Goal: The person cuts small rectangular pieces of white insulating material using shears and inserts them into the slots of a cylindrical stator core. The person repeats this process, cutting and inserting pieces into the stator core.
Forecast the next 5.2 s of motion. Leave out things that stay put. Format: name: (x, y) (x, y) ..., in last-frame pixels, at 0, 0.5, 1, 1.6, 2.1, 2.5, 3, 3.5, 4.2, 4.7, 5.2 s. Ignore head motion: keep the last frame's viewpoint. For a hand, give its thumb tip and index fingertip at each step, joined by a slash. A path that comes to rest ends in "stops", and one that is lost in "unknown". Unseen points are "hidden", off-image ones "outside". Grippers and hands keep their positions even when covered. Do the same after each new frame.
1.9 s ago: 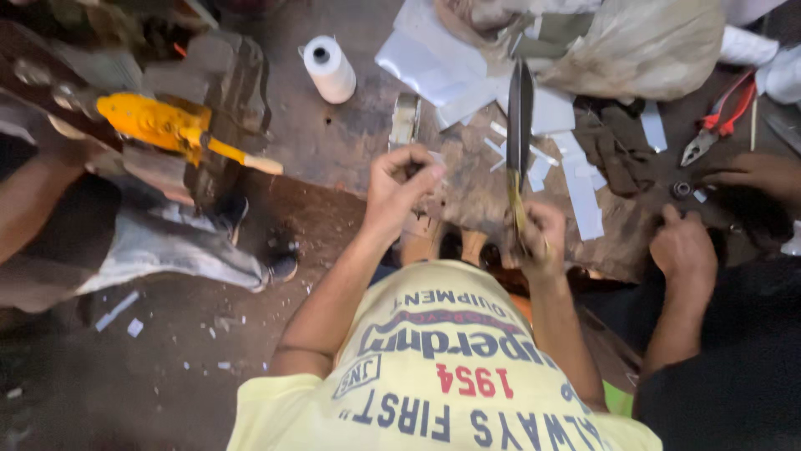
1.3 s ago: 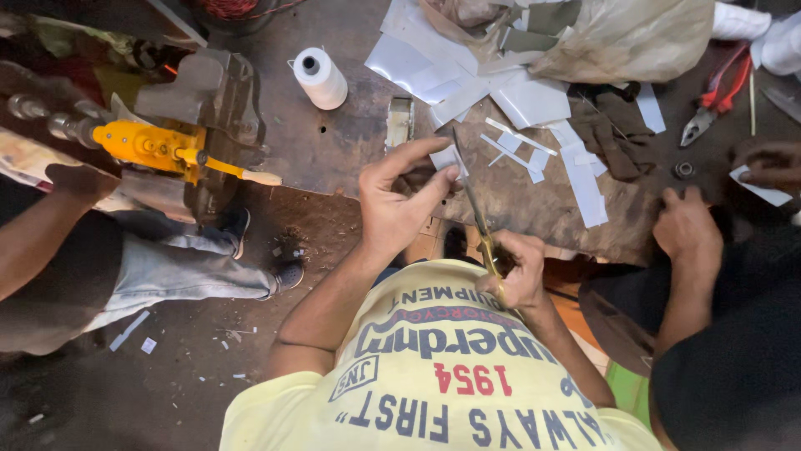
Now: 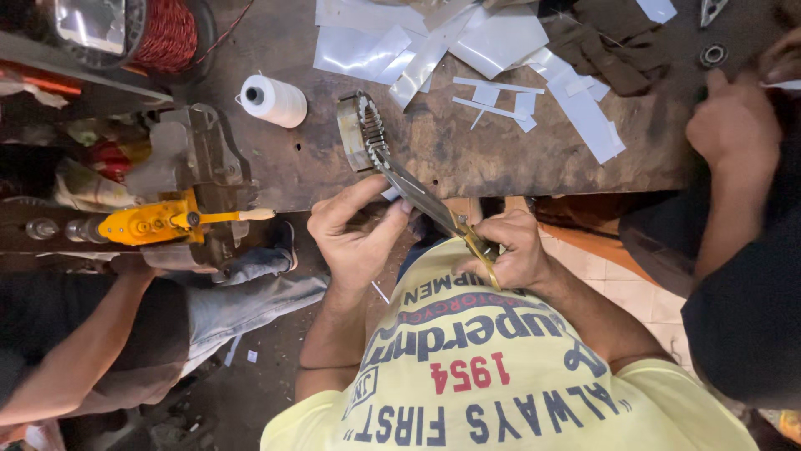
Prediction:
brass-handled shears: (453, 223) (459, 196) (496, 147) stops
small white insulation piece: (393, 194) (407, 157) (449, 208) (479, 198) (478, 204) (482, 206) stops
long white insulation strip: (588, 121) (588, 121) (588, 121) (586, 170) (544, 200) (536, 209) stops
left hand: (404, 201)/(389, 177) (412, 171)/(400, 148) (453, 214)/(446, 217) (479, 204)/(478, 183) (475, 205)/(477, 186) (480, 210)/(477, 188) (483, 215)/(478, 194) stops
right hand: (456, 273)/(474, 245) (463, 230)/(469, 212) (566, 173)/(591, 140) (608, 212)/(605, 198) (585, 197)/(585, 188) (575, 203)/(576, 195) (570, 203)/(574, 196) (568, 203)/(571, 195) (571, 202)/(575, 194) stops

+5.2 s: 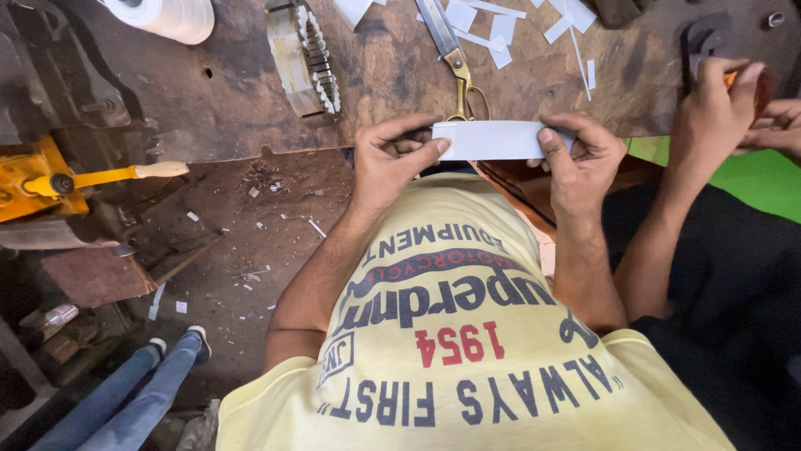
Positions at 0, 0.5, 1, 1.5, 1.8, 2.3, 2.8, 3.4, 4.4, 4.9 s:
small white insulation piece: (443, 138) (441, 138) (439, 138) (440, 137) (440, 136) (439, 136) (439, 136) (417, 118) (437, 53) (437, 53)
long white insulation strip: (498, 140) (497, 140) (495, 139) (496, 137) (496, 137) (495, 136) (493, 137) (501, 127) (516, 87) (464, 133)
left hand: (441, 145)/(435, 118) (439, 145)/(434, 119) (437, 145)/(431, 119) (438, 143)/(433, 117) (437, 143)/(432, 117) (436, 143)/(431, 117) (436, 145)/(431, 116) (420, 119)/(414, 92) (441, 79)/(430, 44) (414, 118)/(415, 106)
right hand: (541, 130)/(546, 120) (539, 130)/(544, 119) (538, 128)/(543, 118) (539, 126)/(544, 116) (539, 126)/(544, 116) (539, 125)/(544, 113) (537, 127)/(542, 116) (536, 131)/(547, 122) (544, 104)/(556, 94) (487, 136)/(490, 124)

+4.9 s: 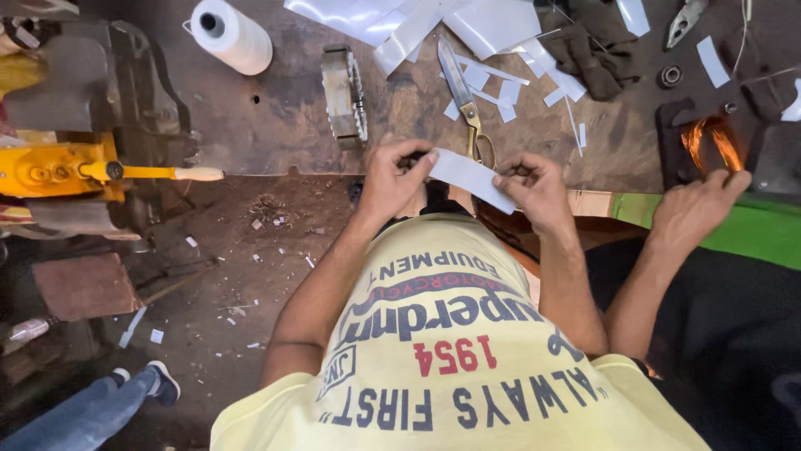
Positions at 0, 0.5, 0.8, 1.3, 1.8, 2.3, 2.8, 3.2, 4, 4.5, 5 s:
long white insulation strip: (473, 177) (476, 223) (474, 234) (468, 242) (464, 239) (459, 242) (462, 241) (439, 228) (435, 226) (443, 235) (436, 234)
left hand: (432, 159)/(433, 150) (443, 197)/(446, 186) (445, 215)/(453, 198) (449, 231)/(451, 218) (443, 228)/(445, 216) (445, 222)/(435, 214) (437, 222)/(435, 211) (427, 219)/(428, 212) (426, 217)/(429, 209) (422, 220)/(423, 214) (419, 220)/(419, 212)
right hand: (492, 181)/(495, 172) (463, 190)/(457, 187) (465, 212)/(462, 206) (463, 221)/(465, 218) (459, 223)/(458, 220) (450, 223)/(449, 221) (453, 226)/(444, 218) (443, 221)/(442, 216) (440, 218)/(440, 210) (438, 226)/(433, 220) (437, 223)/(429, 216)

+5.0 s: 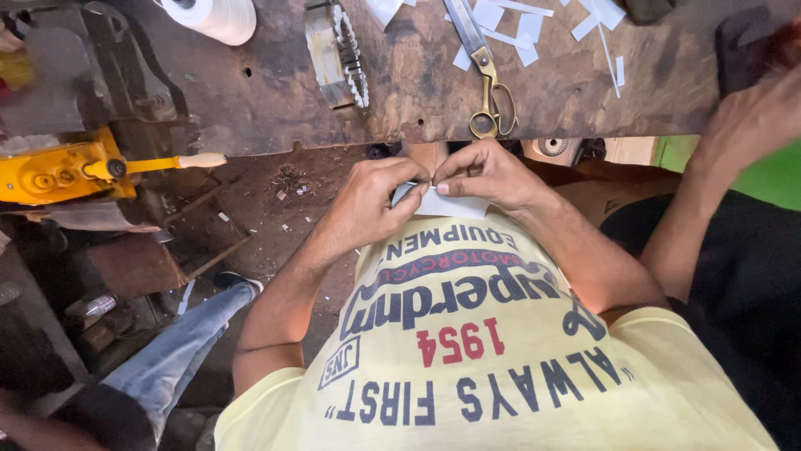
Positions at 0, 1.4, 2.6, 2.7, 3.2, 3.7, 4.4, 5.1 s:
long white insulation strip: (442, 203) (412, 192) (414, 186) (422, 189) (422, 177) (431, 179) (412, 199) (386, 208)
left hand: (420, 191)/(421, 182) (406, 189)/(410, 174) (396, 181)/(404, 172) (399, 180)/(402, 172) (391, 172)/(398, 157) (399, 177)/(407, 157) (384, 205)/(385, 190) (366, 212)/(366, 200)
right hand: (443, 191)/(435, 184) (432, 179)/(429, 171) (423, 174)/(418, 167) (428, 175)/(421, 167) (430, 155)/(427, 150) (444, 160)/(436, 151) (430, 183)/(424, 175) (401, 196)/(393, 191)

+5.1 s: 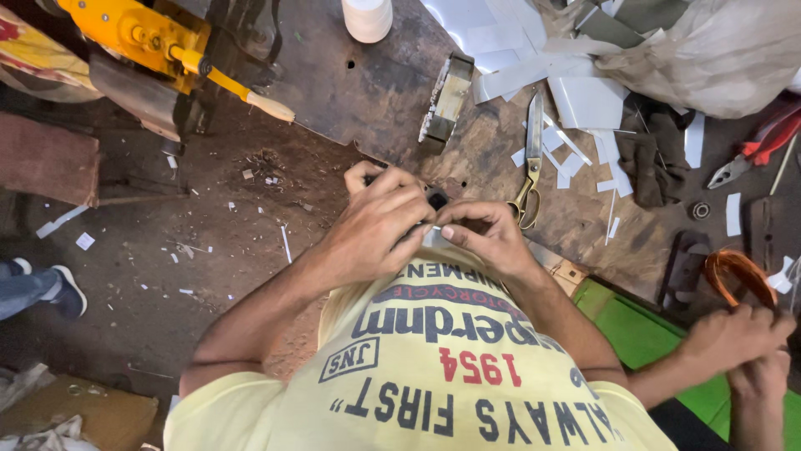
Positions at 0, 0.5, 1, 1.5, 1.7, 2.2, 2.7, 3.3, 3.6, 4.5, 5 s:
long white insulation strip: (433, 237) (393, 221) (381, 232) (376, 239) (377, 241) (380, 236) (375, 242) (417, 273) (443, 301) (377, 328) (360, 326)
left hand: (423, 230)/(426, 221) (383, 217)/(393, 207) (374, 228)/(379, 219) (376, 241)/(378, 230) (371, 241)/(374, 232) (377, 234)/(377, 225) (370, 237)/(369, 227) (412, 276)/(406, 267) (437, 301)/(428, 292) (377, 329)/(371, 324) (379, 321)/(375, 318)
right hand: (445, 234)/(439, 227) (409, 219)/(407, 213) (396, 226)/(391, 219) (394, 235)/(392, 230) (397, 236)/(391, 232) (402, 231)/(394, 226) (395, 232)/(391, 227) (430, 263)/(428, 258) (454, 285)/(445, 283) (393, 317)/(390, 313) (391, 315)/(390, 311)

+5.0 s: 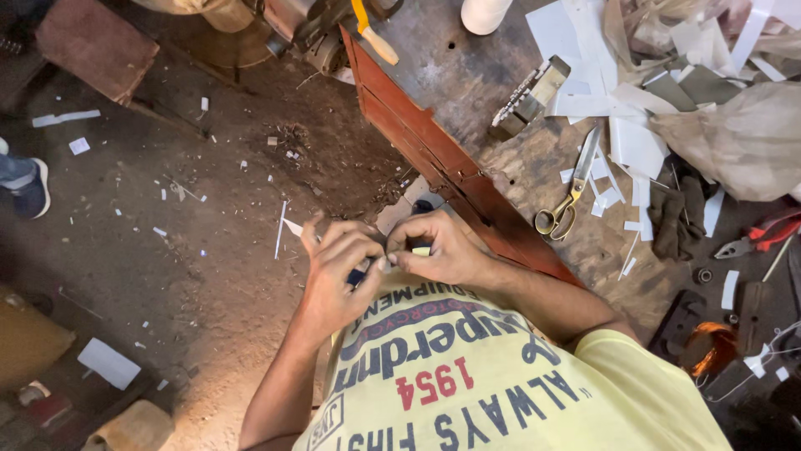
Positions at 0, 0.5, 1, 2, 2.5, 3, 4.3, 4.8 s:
long white insulation strip: (363, 264) (361, 263) (387, 247) (394, 237) (396, 226) (398, 238) (426, 239) (451, 263)
left hand: (382, 264)/(379, 260) (305, 303)/(320, 298) (379, 248)/(378, 235) (342, 245)/(334, 232) (363, 240)/(356, 239) (382, 236)/(372, 238) (398, 238)/(395, 229) (414, 256)/(416, 248)
right hand: (395, 261)/(393, 258) (383, 246)/(378, 237) (411, 240)/(390, 227) (433, 217)/(434, 213) (421, 219)/(417, 206) (397, 240)/(386, 230) (423, 229)/(419, 220) (433, 243)/(424, 245)

